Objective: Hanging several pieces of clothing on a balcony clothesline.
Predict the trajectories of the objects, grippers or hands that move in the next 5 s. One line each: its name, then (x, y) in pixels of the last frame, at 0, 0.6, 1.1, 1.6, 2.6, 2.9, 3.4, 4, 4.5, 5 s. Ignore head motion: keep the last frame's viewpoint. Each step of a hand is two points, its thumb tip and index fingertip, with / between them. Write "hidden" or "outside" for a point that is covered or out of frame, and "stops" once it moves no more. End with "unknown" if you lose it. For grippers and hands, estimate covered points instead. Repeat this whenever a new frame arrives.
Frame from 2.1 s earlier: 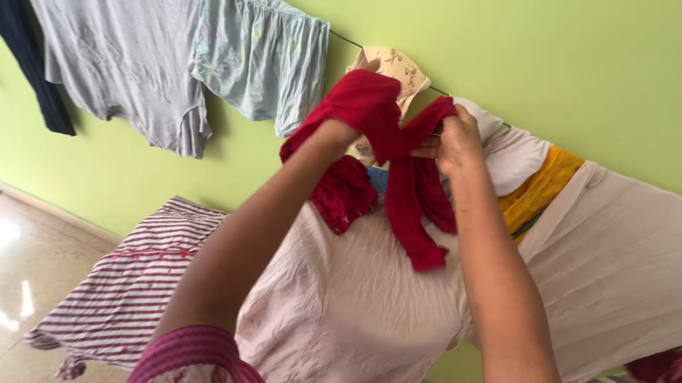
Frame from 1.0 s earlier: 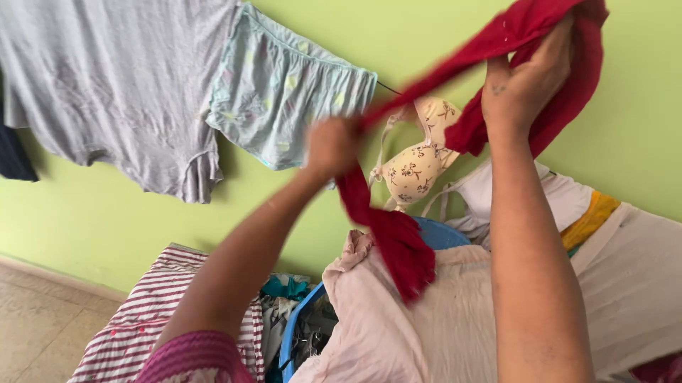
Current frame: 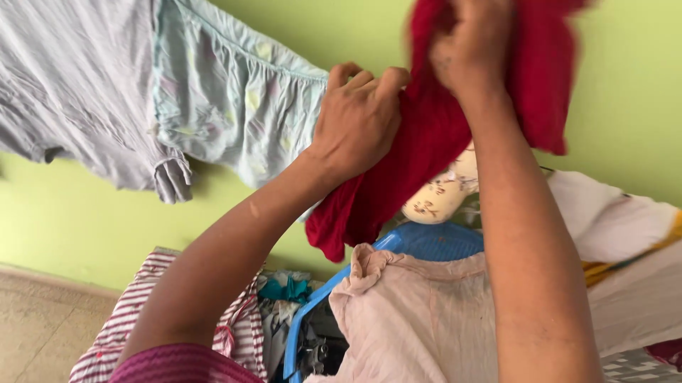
red leggings: (432, 122) (374, 189) (358, 185) (358, 185) (358, 185) (358, 185) (358, 185) (358, 185) hidden hidden
pale pink garment: (410, 319) (410, 319) (410, 319) (410, 319) (410, 319) (410, 319) (371, 327) outside outside outside
left hand: (395, 99)/(398, 87) (397, 85)/(392, 81) (372, 64)/(379, 47) unknown
right hand: (419, 41)/(408, 22) (419, 106)/(413, 93) (464, 116)/(462, 120) (447, 113)/(451, 107) outside outside outside outside/(545, 368) outside outside

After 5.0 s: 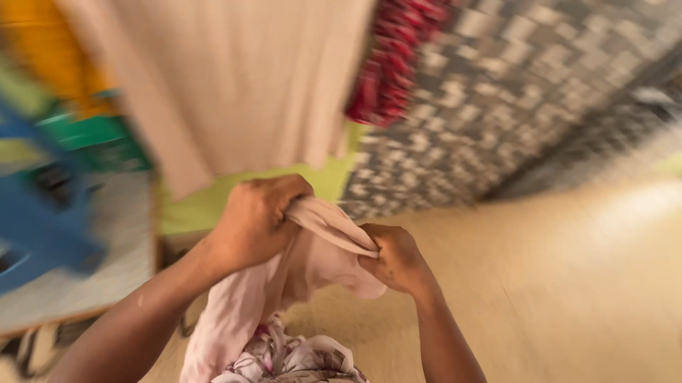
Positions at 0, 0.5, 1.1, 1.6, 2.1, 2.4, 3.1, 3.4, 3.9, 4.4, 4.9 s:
pale pink garment: (288, 266) (432, 217) (561, 255) outside outside outside outside outside outside outside outside
left hand: (294, 218)/(301, 198) (455, 163)/(457, 150) (634, 198)/(636, 189) outside outside outside outside outside outside outside outside
right hand: (365, 255)/(360, 234) (517, 229)/(521, 222) (614, 285)/(619, 277) outside outside outside outside outside outside outside outside

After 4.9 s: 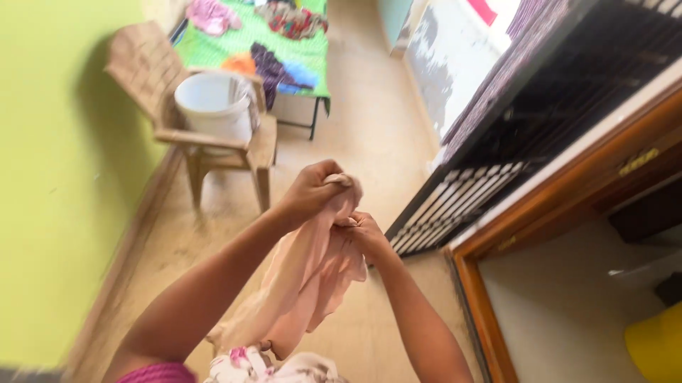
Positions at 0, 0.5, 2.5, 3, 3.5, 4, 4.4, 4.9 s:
pale pink garment: (309, 271) (352, 138) outside outside outside outside outside (517, 9)
left hand: (344, 178)/(343, 180) (364, 92)/(364, 82) outside outside outside outside outside outside
right hand: (338, 223)/(334, 212) (392, 81)/(389, 77) outside outside outside outside outside outside

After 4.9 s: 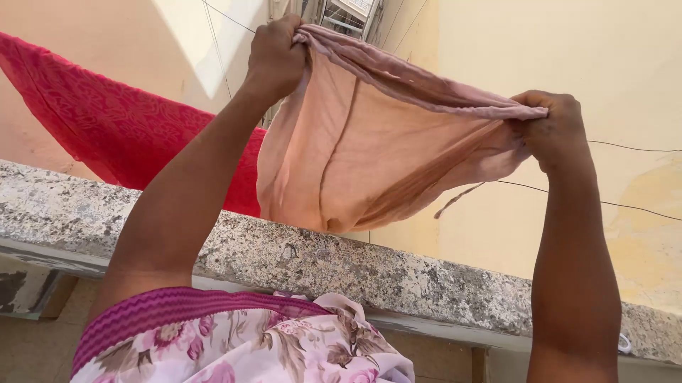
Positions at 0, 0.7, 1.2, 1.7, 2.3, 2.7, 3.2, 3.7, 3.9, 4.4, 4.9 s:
pale pink garment: (373, 133) (402, 144) (377, 176) (366, 219) (376, 212) (355, 205) (355, 205) hidden hidden hidden hidden
left hand: (298, 34)/(306, 29) (345, 31)/(344, 30) (340, 150)/(352, 120) (338, 181)/(331, 177) (333, 185)/(344, 173) (393, 266)/(386, 264) outside outside outside outside outside
right hand: (513, 116)/(506, 109) (544, 97)/(533, 89) (437, 175)/(440, 160) (420, 199)/(422, 196) (422, 204)/(422, 197) (399, 260)/(400, 255) outside outside outside outside outside

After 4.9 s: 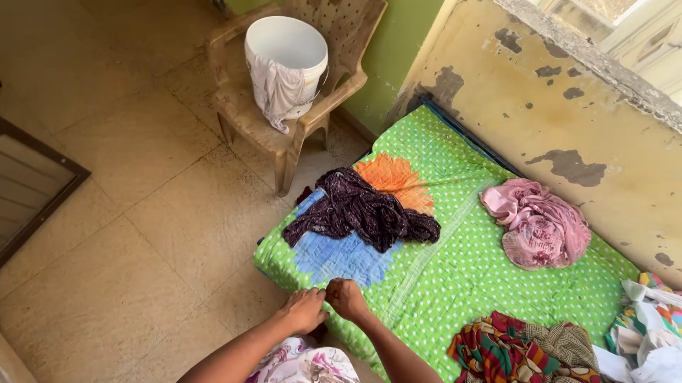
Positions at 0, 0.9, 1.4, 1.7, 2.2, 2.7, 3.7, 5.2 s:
small maroon cloth: (305, 196) (305, 196) (305, 196) (305, 196) (305, 196) (317, 209) (195, 176) outside
left hand: (325, 317)/(318, 301) (323, 233)/(323, 220) (321, 245)/(322, 235) (299, 222)/(300, 211) (282, 219)/(277, 204) (289, 209)/(284, 212) (209, 141)/(210, 139) outside
right hand: (325, 298)/(330, 297) (328, 228)/(329, 229) (345, 226)/(355, 221) (302, 201)/(303, 200) (287, 216)/(291, 215) (300, 225)/(303, 219) (226, 140)/(220, 130) outside

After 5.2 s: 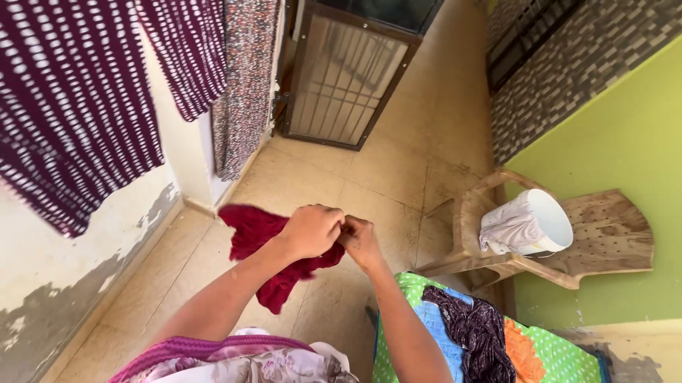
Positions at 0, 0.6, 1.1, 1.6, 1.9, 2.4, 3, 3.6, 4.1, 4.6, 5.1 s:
small maroon cloth: (275, 255) (293, 333) outside outside outside outside outside outside outside outside outside
left hand: (338, 225)/(338, 222) (273, 315)/(270, 310) outside outside outside outside outside outside outside outside outside
right hand: (337, 237)/(334, 232) (304, 278)/(300, 276) (129, 357)/(140, 343) (10, 350)/(24, 364) (33, 284)/(28, 291) outside outside outside outside outside outside

